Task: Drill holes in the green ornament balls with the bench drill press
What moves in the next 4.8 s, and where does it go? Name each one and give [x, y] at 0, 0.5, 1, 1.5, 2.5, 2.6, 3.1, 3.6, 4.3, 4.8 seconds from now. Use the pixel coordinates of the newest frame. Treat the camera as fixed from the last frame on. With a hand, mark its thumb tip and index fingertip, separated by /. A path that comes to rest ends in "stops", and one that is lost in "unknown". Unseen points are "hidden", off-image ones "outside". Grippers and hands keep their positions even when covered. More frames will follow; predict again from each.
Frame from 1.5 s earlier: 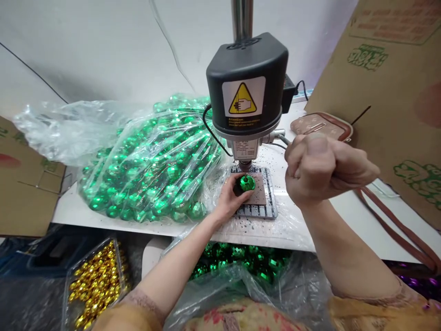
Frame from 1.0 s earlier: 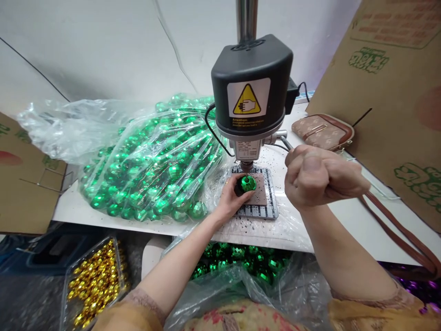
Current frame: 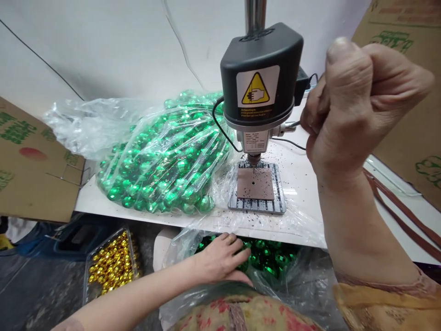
green faceted ornament ball: hidden hidden hidden hidden [229, 164] [232, 169] [236, 182] [243, 173] [254, 177] [254, 178]
drill press feed lever: [298, 124] [296, 123] [299, 123] [300, 123] [304, 120] [303, 120] [303, 120] [307, 119] [309, 118] [303, 122]
left hand: [252, 275]/[249, 250] [195, 210]/[209, 195] [196, 202]/[204, 199] [213, 176]/[225, 170] [223, 163]/[222, 156] [225, 163]/[231, 162] [235, 185]/[232, 172] [243, 172]/[238, 166] [257, 182]/[252, 169] [259, 184]/[252, 170]
right hand: [335, 48]/[332, 109] [338, 54]/[325, 117] [337, 54]/[322, 119] [338, 59]/[325, 123] [341, 63]/[320, 128] [337, 65]/[318, 129] [337, 66]/[319, 129] [341, 63]/[322, 129] [343, 56]/[328, 129] [329, 93]/[322, 149]

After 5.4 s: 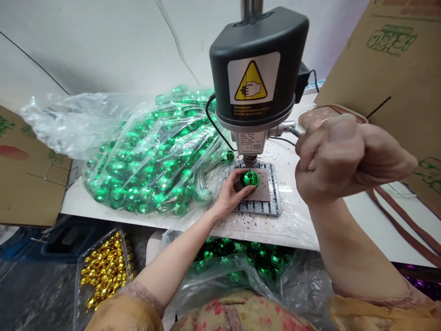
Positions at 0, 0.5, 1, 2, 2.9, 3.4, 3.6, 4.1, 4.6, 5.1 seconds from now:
green faceted ornament ball: [228, 156] [228, 156] [228, 156] [227, 155] [238, 180] [245, 177] [251, 179] stops
drill press feed lever: [295, 132] [295, 137] [296, 127] [299, 121] [304, 123] [306, 122] [306, 122] [302, 126] [297, 132] [297, 134]
left hand: [256, 187]/[249, 172] [255, 186]/[249, 171] [255, 186]/[247, 170] [231, 160]/[230, 152] [238, 179]/[237, 168] [247, 179]/[242, 168] [254, 184]/[248, 170] [255, 187]/[248, 170] stops
right hand: [338, 122]/[324, 166] [321, 150]/[328, 181] [338, 89]/[333, 152] [349, 51]/[333, 132] [349, 55]/[332, 133] [350, 54]/[334, 134] [351, 52]/[335, 134] [342, 94]/[327, 155] [327, 126]/[314, 172] [321, 142]/[331, 181]

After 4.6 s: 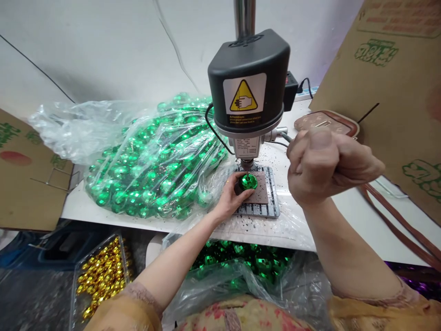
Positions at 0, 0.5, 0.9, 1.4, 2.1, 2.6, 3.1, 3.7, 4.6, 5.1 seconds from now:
green faceted ornament ball: [249, 182] [249, 182] [248, 182] [260, 266] hidden hidden hidden hidden hidden hidden
green faceted ornament ball: hidden hidden hidden hidden [204, 196] [204, 196] [230, 186] [235, 181] [248, 182] [249, 181]
drill press feed lever: [287, 138] [287, 140] [287, 138] [287, 131] [289, 134] [292, 133] [292, 132] [294, 131] [296, 130] [293, 134]
left hand: [254, 190]/[247, 174] [253, 190]/[247, 174] [254, 189]/[246, 173] [255, 253]/[253, 229] [203, 201]/[205, 200] [202, 199]/[207, 198] [224, 176]/[228, 174] [238, 182]/[234, 170] [255, 188]/[247, 174] [255, 188]/[247, 174]
right hand: [310, 133]/[304, 174] [306, 147]/[319, 182] [305, 138]/[309, 178] [323, 71]/[311, 134] [325, 75]/[314, 139] [323, 86]/[308, 145] [320, 85]/[309, 146] [323, 84]/[316, 146] [319, 88]/[309, 148] [316, 111]/[310, 163]

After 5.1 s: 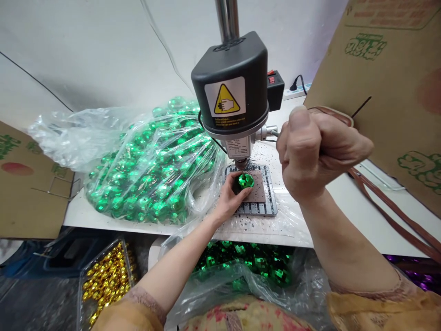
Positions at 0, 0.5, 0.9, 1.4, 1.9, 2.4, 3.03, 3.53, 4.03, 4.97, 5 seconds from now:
green faceted ornament ball: [245, 181] [245, 181] [245, 181] [245, 181] [250, 266] hidden hidden hidden hidden hidden hidden
green faceted ornament ball: hidden hidden hidden hidden hidden hidden [208, 164] [233, 165] [294, 191] [332, 237] [333, 238]
drill press feed lever: [276, 134] [275, 139] [275, 141] [272, 133] [271, 132] [271, 131] [273, 130] [273, 132] [279, 130] [298, 138] [296, 137]
left hand: [252, 187]/[243, 174] [252, 188]/[244, 174] [252, 188]/[243, 174] [252, 186]/[242, 174] [245, 235]/[244, 221] [209, 170]/[213, 163] [206, 172]/[214, 163] [214, 174]/[211, 163] [287, 256]/[295, 254] unknown
right hand: [293, 112]/[295, 161] [292, 140]/[299, 175] [288, 154]/[305, 181] [294, 102]/[292, 154] [297, 71]/[297, 133] [296, 77]/[293, 138] [298, 81]/[287, 140] [296, 84]/[291, 143] [297, 83]/[289, 143] [300, 81]/[311, 137] [300, 82]/[310, 137]

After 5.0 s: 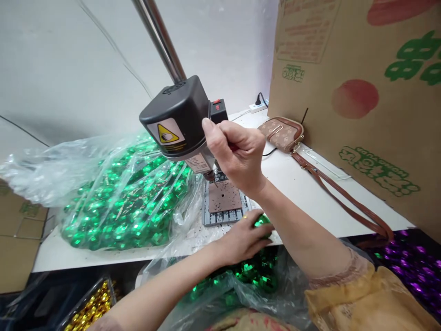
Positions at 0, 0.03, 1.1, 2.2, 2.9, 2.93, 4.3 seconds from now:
green faceted ornament ball: [254, 229] [255, 231] [211, 190] [212, 193] [209, 194] [209, 194] hidden
drill press feed lever: [218, 158] [217, 158] [207, 152] [207, 155] [216, 157] [216, 157] [206, 154]
right hand: [204, 123]/[231, 155] [204, 124]/[230, 156] [200, 125]/[222, 160] [206, 135]/[223, 170] [222, 160]/[242, 185] [222, 161]/[243, 186] [206, 116]/[223, 153]

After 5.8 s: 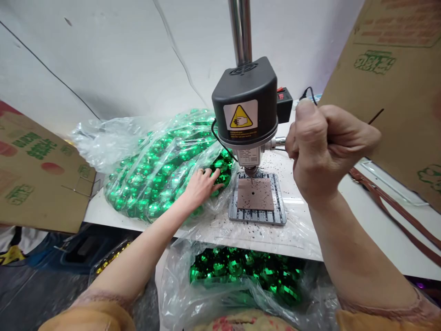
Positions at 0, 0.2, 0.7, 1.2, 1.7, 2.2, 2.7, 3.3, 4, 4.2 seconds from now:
green faceted ornament ball: hidden [222, 178] [225, 182] [238, 186] [247, 184] [252, 188] [254, 189] [254, 189] [253, 189] [248, 201]
left hand: [219, 184]/[221, 175] [222, 188]/[228, 175] [219, 176]/[223, 168] [244, 191]/[238, 176] [251, 191]/[244, 174] [257, 196]/[250, 180] [260, 195]/[251, 181] [260, 195]/[251, 181] [259, 195]/[250, 181] [258, 208]/[249, 196]
right hand: [300, 104]/[298, 152] [303, 105]/[300, 152] [302, 106]/[301, 154] [302, 109]/[303, 154] [301, 109]/[304, 156] [300, 108]/[302, 156] [301, 117]/[305, 164] [298, 157]/[314, 187] [300, 135]/[306, 174] [300, 108]/[303, 155]

